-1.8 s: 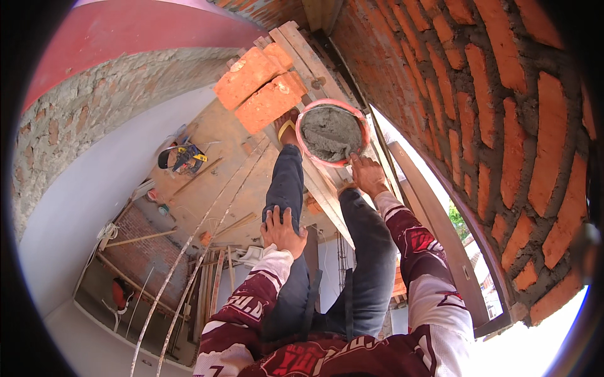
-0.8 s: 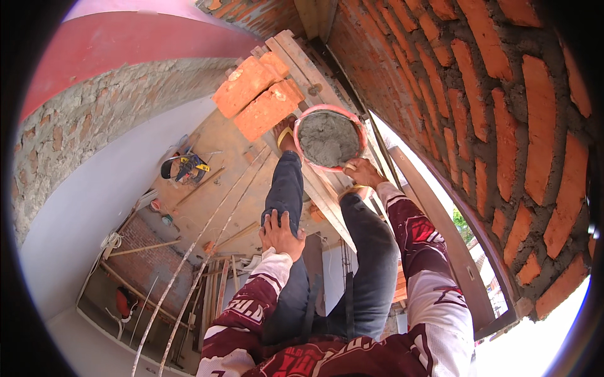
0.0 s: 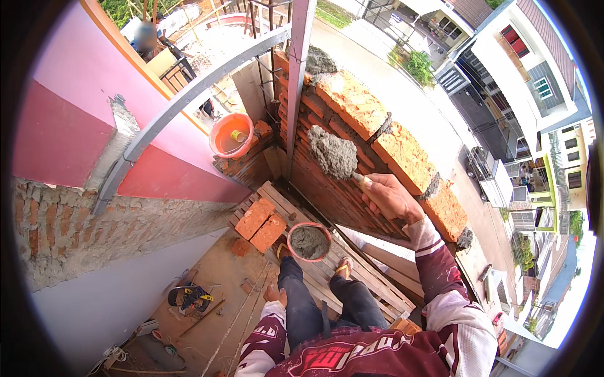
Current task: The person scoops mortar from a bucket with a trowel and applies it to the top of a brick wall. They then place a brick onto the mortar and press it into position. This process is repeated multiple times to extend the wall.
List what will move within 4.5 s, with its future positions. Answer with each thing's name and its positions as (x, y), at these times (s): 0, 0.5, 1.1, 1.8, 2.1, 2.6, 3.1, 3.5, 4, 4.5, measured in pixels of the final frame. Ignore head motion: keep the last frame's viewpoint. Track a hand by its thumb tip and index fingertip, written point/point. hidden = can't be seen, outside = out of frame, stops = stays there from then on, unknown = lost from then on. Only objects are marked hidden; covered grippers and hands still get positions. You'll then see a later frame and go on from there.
steel trowel with wooden handle: (345, 168) (368, 102) (342, 51) (386, 107) (391, 92) (336, 68) (382, 138) (321, 116) (375, 163) (365, 155)
left hand: (283, 289)/(272, 284) (248, 290)/(240, 289) (231, 273)/(227, 273) (226, 270)/(225, 271) (230, 275)/(228, 276) (226, 287)/(225, 287) (221, 264)/(220, 265) (212, 266)/(210, 265) (219, 276)/(216, 275) (259, 299)/(254, 299)
right hand: (367, 180)/(366, 196) (381, 129)/(384, 116) (352, 71)/(353, 65) (403, 141)/(403, 125) (392, 113)/(394, 105) (338, 91)/(343, 90) (373, 168)/(383, 159) (307, 143)/(323, 133) (353, 190)/(359, 183) (365, 194)/(372, 180)

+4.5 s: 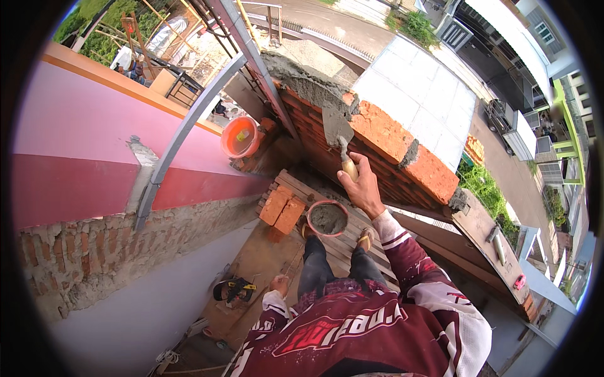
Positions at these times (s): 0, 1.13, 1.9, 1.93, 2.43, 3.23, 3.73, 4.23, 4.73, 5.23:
steel trowel with wooden handle: (340, 137) (292, 62) (337, 103) (332, 98) (295, 77) (314, 57) (384, 114) (297, 116) (382, 173) (339, 210)
left hand: (287, 275)/(283, 276) (279, 275)/(279, 277) (278, 262)/(277, 263) (278, 263)/(278, 264) (264, 254)/(263, 255) (269, 238)/(268, 239) (269, 253)/(269, 254) (261, 235)/(260, 235) (294, 260)/(290, 260) (334, 269)/(324, 264)
right hand: (344, 171)/(351, 157) (300, 57)/(310, 60) (358, 117)/(361, 108) (352, 114)/(356, 102) (296, 97)/(304, 95) (320, 78)/(326, 72) (385, 137)/(391, 126) (302, 154)/(312, 134) (366, 206)/(378, 192) (342, 214)/(344, 209)

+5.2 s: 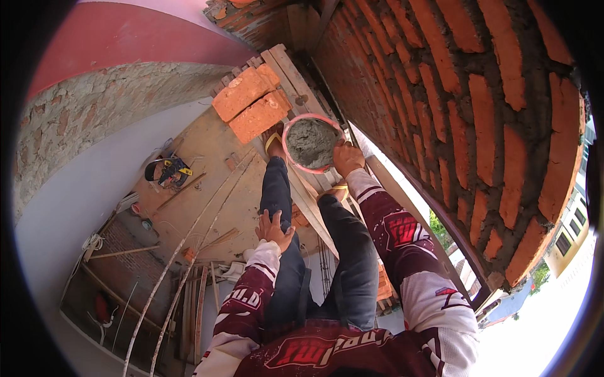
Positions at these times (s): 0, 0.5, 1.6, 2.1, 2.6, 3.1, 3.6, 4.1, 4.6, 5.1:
steel trowel with wooden handle: (335, 143) (339, 149) (315, 161) (323, 167) (412, 189) (587, 165) hidden (588, 226) hidden (557, 192)
left hand: (291, 227)/(279, 211) (289, 226)/(272, 211) (283, 223)/(268, 209) (280, 216)/(264, 202) (264, 202)/(252, 190) (208, 194)/(199, 188) (203, 146)/(200, 143) (199, 146)/(197, 145) (193, 135)/(193, 136) (195, 139)/(193, 139)
right hand: (337, 152)/(342, 145) (345, 164)/(345, 155) (321, 167)/(325, 165) (330, 174)/(331, 167) (424, 230)/(420, 211) (565, 209)/(573, 196) unknown

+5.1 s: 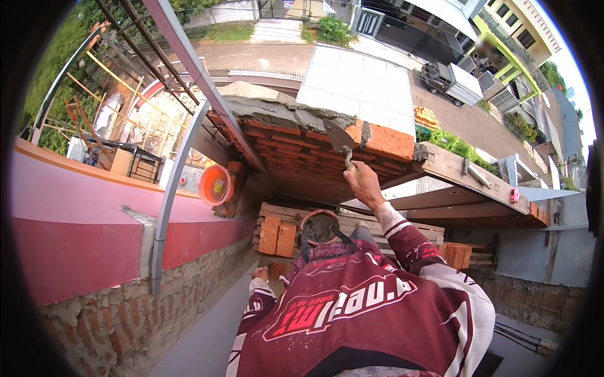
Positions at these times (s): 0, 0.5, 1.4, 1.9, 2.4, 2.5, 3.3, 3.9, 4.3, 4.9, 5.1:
steel trowel with wooden handle: (343, 144) (319, 152) (334, 224) (337, 231) (334, 238) (335, 236) (332, 239) (341, 216) (372, 133) (343, 218) (330, 221)
left hand: (265, 265)/(265, 267) (257, 286)/(255, 287) (346, 272)/(327, 278) (346, 272)/(331, 278) (344, 274)/(329, 279) (343, 274)/(329, 279) (341, 275)/(327, 279) (328, 268)/(314, 270) (317, 276)/(309, 277) (330, 276)/(323, 277) (339, 274)/(326, 274)
right hand: (352, 169)/(355, 162) (309, 170)/(310, 169) (338, 226)/(338, 223) (341, 229)/(338, 225) (339, 236)/(339, 235) (340, 236)/(339, 233) (335, 240)/(336, 237) (357, 216)/(358, 218) (390, 148)/(386, 139) (353, 224)/(352, 220) (336, 222)/(335, 218)

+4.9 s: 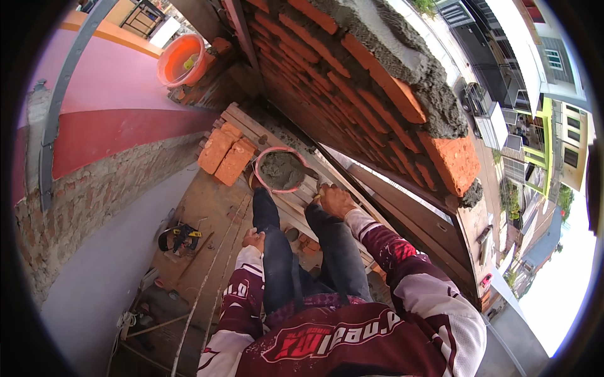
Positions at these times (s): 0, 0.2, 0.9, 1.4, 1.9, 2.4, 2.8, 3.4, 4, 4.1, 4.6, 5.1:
steel trowel with wooden handle: (315, 179) (299, 167) (294, 184) (293, 181) (292, 186) (342, 185) (476, 162) (457, 122) (464, 135) (466, 141) (481, 200) (468, 94)
left hand: (264, 232)/(256, 228) (275, 236)/(261, 228) (283, 236)/(265, 228) (286, 234)/(268, 225) (281, 229)/(264, 220) (259, 210)/(247, 203) (236, 222)/(228, 219) (236, 198)/(231, 196) (222, 189)/(218, 188) (221, 189)/(217, 189) (219, 181)/(217, 181) (226, 182)/(224, 184)
right hand: (324, 195)/(325, 187) (305, 172)/(306, 166) (302, 187)/(300, 183) (296, 182)/(299, 179) (297, 188)/(298, 186) (365, 206)/(367, 215) (473, 197)/(475, 183) (458, 157)/(454, 158) (465, 167)/(464, 166) (471, 177)/(468, 178) (476, 228)/(474, 227) (478, 128)/(475, 128)

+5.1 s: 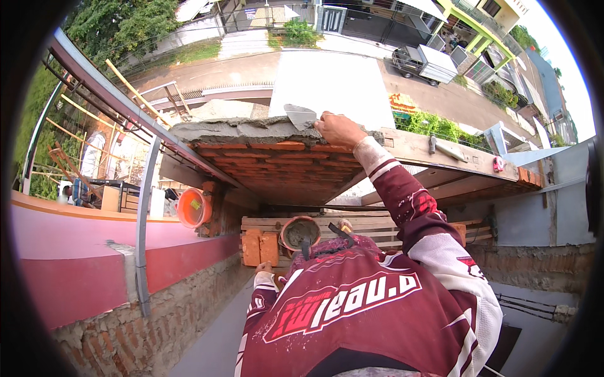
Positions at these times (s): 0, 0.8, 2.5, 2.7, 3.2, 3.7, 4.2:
steel trowel with wooden handle: (306, 119) (379, 140) (325, 229) (304, 232) (323, 214) (317, 244) (320, 239)
left hand: (269, 260)/(269, 262) (253, 266)/(254, 270) (314, 273)/(309, 273) (319, 257)/(316, 263) (307, 237)/(308, 243) (298, 255)/(299, 261) (292, 259)/(291, 259)
right hand: (321, 124)/(327, 123) (390, 149)/(394, 145) (332, 236)/(331, 231) (308, 234)/(307, 230) (334, 220)/(329, 214) (324, 243)/(325, 240) (339, 232)/(336, 226)

